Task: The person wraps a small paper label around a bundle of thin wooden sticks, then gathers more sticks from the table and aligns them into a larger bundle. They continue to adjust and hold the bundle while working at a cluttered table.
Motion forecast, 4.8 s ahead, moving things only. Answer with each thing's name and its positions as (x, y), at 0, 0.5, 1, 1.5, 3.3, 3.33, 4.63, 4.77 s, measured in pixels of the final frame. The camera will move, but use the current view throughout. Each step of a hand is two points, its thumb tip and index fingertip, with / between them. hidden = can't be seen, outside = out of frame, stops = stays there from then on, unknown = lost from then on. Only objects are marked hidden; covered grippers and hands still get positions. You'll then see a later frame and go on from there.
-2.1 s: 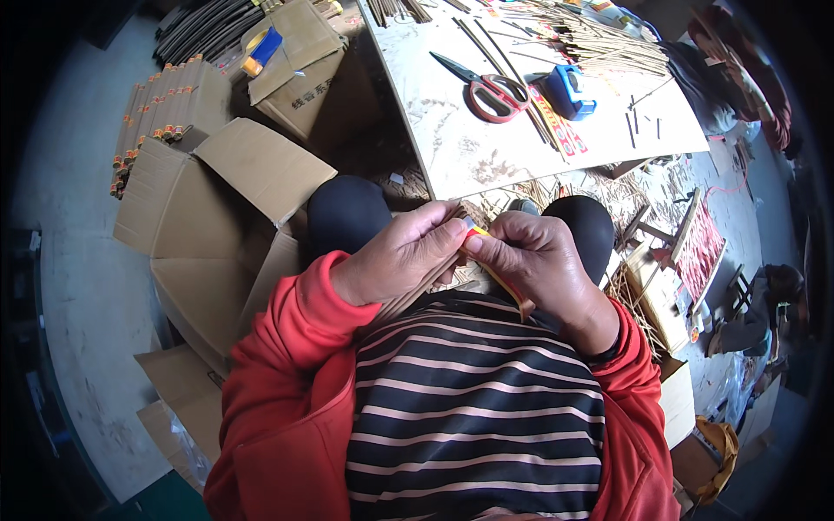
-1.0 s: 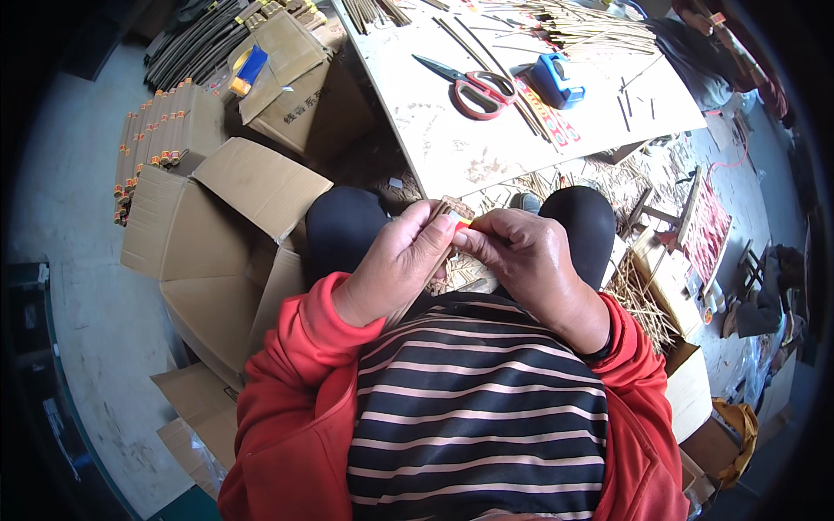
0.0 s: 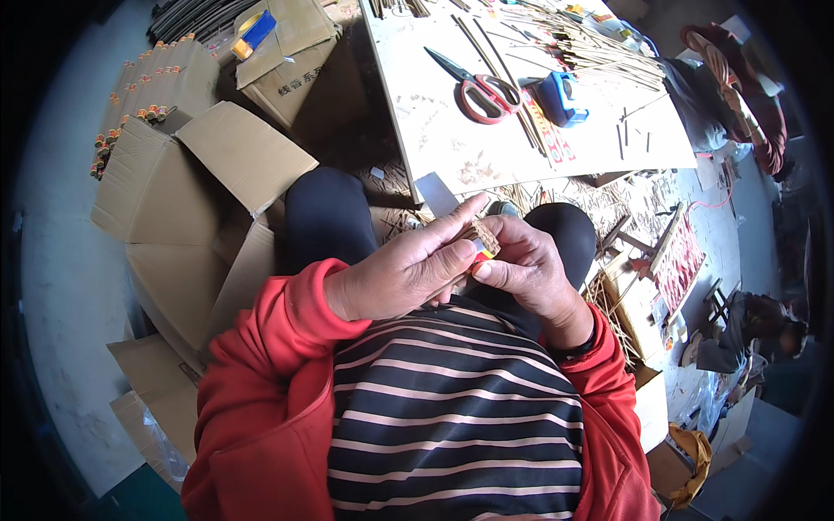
bundle of thin wooden sticks: (456, 260) (468, 272) (468, 271) (446, 271) (431, 279) (431, 279) (466, 249) (470, 250)
red and yellow paper label: (481, 254) (471, 247) (471, 248) (480, 263) (473, 262) (473, 262) (471, 220) (472, 219)
left hand: (467, 248)/(482, 207) (487, 278)/(467, 192) (489, 276)/(473, 196) (476, 252)/(457, 178) (469, 245)/(447, 179) (469, 243)/(448, 179) (489, 260)/(457, 174) (496, 266)/(464, 175)
right hand: (481, 266)/(462, 239) (488, 300)/(475, 254) (496, 296)/(476, 251) (468, 290)/(481, 243) (485, 280)/(491, 269) (485, 280)/(492, 269) (494, 267)/(482, 260) (495, 273)/(478, 253)

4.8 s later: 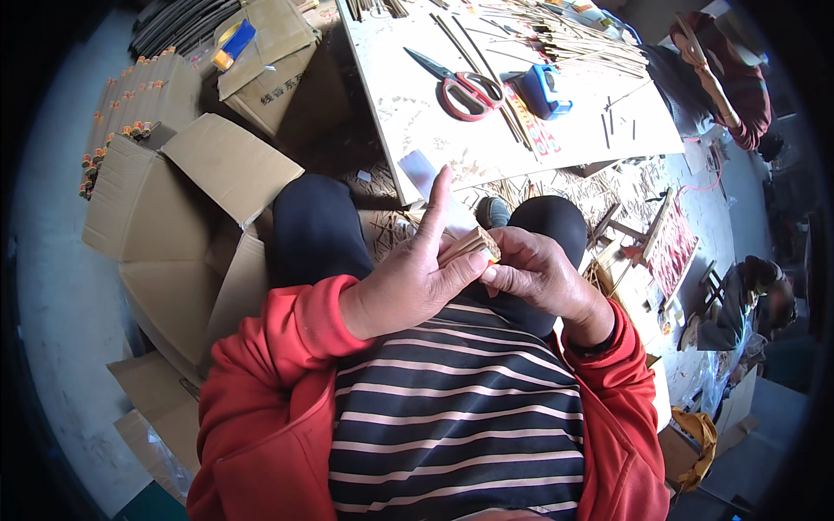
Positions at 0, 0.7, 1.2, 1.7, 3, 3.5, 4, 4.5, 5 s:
bundle of thin wooden sticks: (459, 250) (473, 268) (471, 267) (465, 278) (436, 296) (434, 293) (423, 291) (405, 282) (407, 284)
red and yellow paper label: (459, 219) (482, 234) (478, 250) (494, 287) (493, 297) (491, 297) (477, 271) (469, 254) (453, 243)
left hand: (485, 264)/(448, 175) (496, 279)/(468, 191) (497, 281)/(462, 196) (492, 289)/(472, 207) (476, 243)/(487, 208) (475, 249)/(488, 216) (467, 244)/(478, 210) (455, 231)/(444, 174) (454, 227)/(447, 171)
right hand: (485, 272)/(467, 252) (494, 299)/(477, 253) (504, 277)/(481, 251) (504, 296)/(487, 265) (504, 288)/(480, 270) (503, 294)/(481, 275) (482, 282)/(473, 274) (478, 278)/(498, 233) (469, 249)/(460, 260)

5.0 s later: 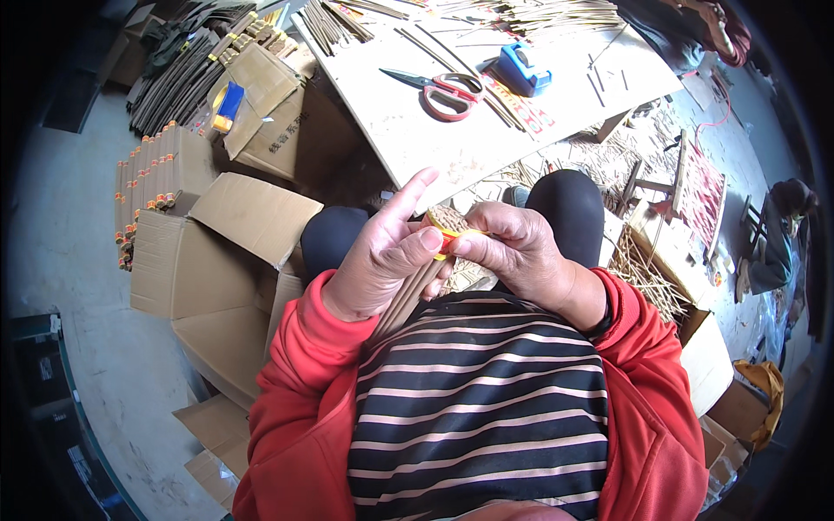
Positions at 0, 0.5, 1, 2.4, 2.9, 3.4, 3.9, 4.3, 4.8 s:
bundle of thin wooden sticks: (412, 289) (415, 284) (419, 286) (509, 161) (389, 129) (374, 129) (377, 135) (376, 140) (369, 147)
red and yellow paper label: (447, 242) (448, 246) (452, 254) (518, 81) (373, 92) (374, 103) stops
left hand: (436, 228)/(433, 176) (429, 228)/(449, 181) (435, 236)/(460, 188) (533, 85)/(534, 38) (336, 90)/(390, 80) (352, 101)/(388, 94) (355, 100)/(394, 95) stops
right hand: (459, 244)/(458, 256) (461, 252)/(470, 253) (460, 266)/(477, 255) (525, 108)/(519, 61) (547, 48)/(546, 54) (541, 73)/(543, 79) (548, 86)/(546, 93) (549, 88)/(546, 92) (551, 94)/(550, 99)

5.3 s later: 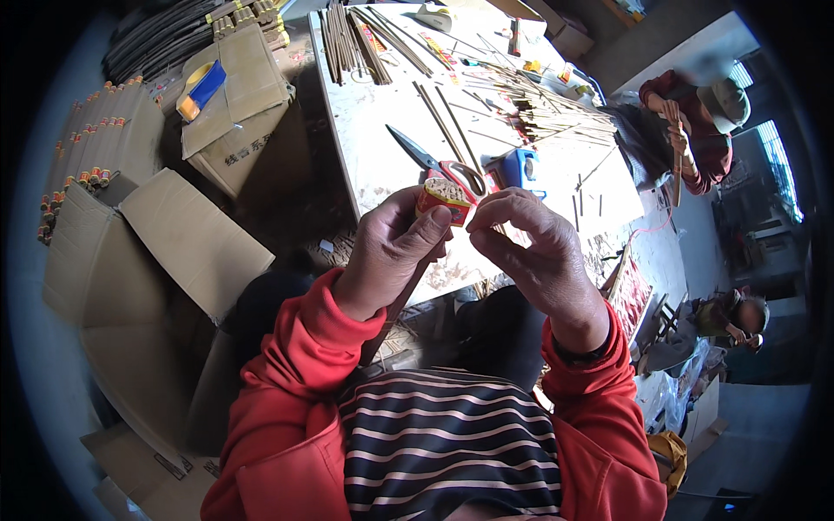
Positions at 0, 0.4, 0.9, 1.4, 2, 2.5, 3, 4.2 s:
bundle of thin wooden sticks: (412, 276) (408, 278) (410, 282) (412, 284) (415, 288) (415, 291) (402, 294) (389, 269)
red and yellow paper label: (446, 208) (438, 203) (437, 199) (453, 211) (454, 216) (456, 235) (436, 219) (450, 315)
right hand: (477, 240)/(479, 231) (467, 222)/(468, 212) (462, 221)/(463, 207) (473, 224)/(488, 188) (467, 229)/(475, 182) (479, 244)/(461, 205) (465, 243)/(449, 189) (454, 333)/(473, 325)

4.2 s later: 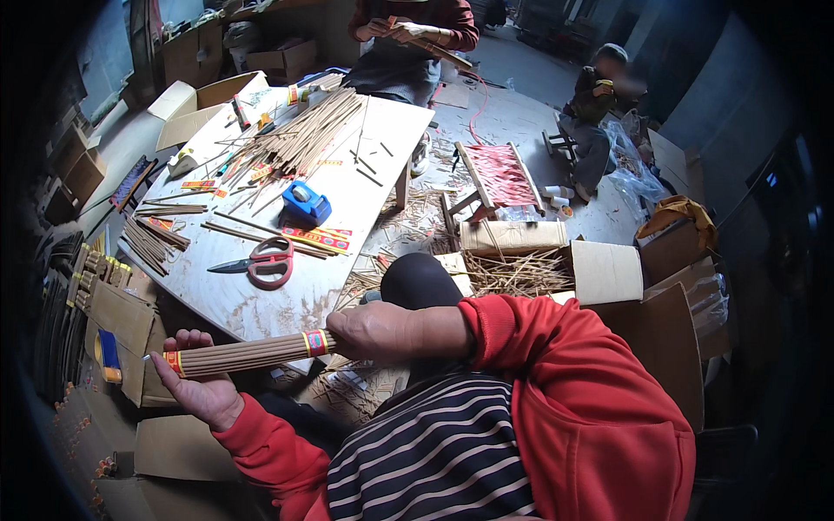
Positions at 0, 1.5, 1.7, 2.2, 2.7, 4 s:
bundle of thin wooden sticks: (250, 354) (601, 360) (584, 382) (580, 371) hidden hidden
red and yellow paper label: (315, 343) (596, 391) (585, 403) (581, 387) hidden hidden
left hand: (155, 355)/(171, 340) (426, 262)/(401, 242) (424, 265)/(401, 247) (435, 269)/(411, 254) (367, 305)/(356, 295) (296, 277)/(273, 261)
right hand: (338, 348)/(344, 332) (588, 386)/(598, 382) (578, 401)/(586, 399) (582, 388)/(585, 385) (621, 350)/(624, 346) (334, 213)/(329, 177)

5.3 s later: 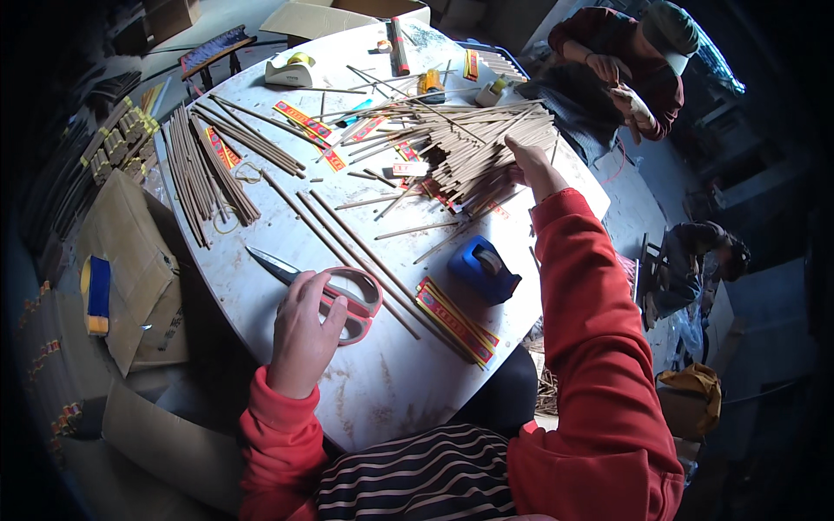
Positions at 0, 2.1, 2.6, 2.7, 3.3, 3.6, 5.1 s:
handful of loose wooden sticks: (498, 182) (493, 172) (492, 173) (489, 173) (493, 179) (512, 167) (507, 173)
right hand: (503, 137)/(510, 158) (493, 145)/(499, 151) (500, 144)/(502, 149) (500, 142)/(502, 148) (505, 147)/(505, 151) (522, 141)/(519, 144) (527, 137)/(521, 137)

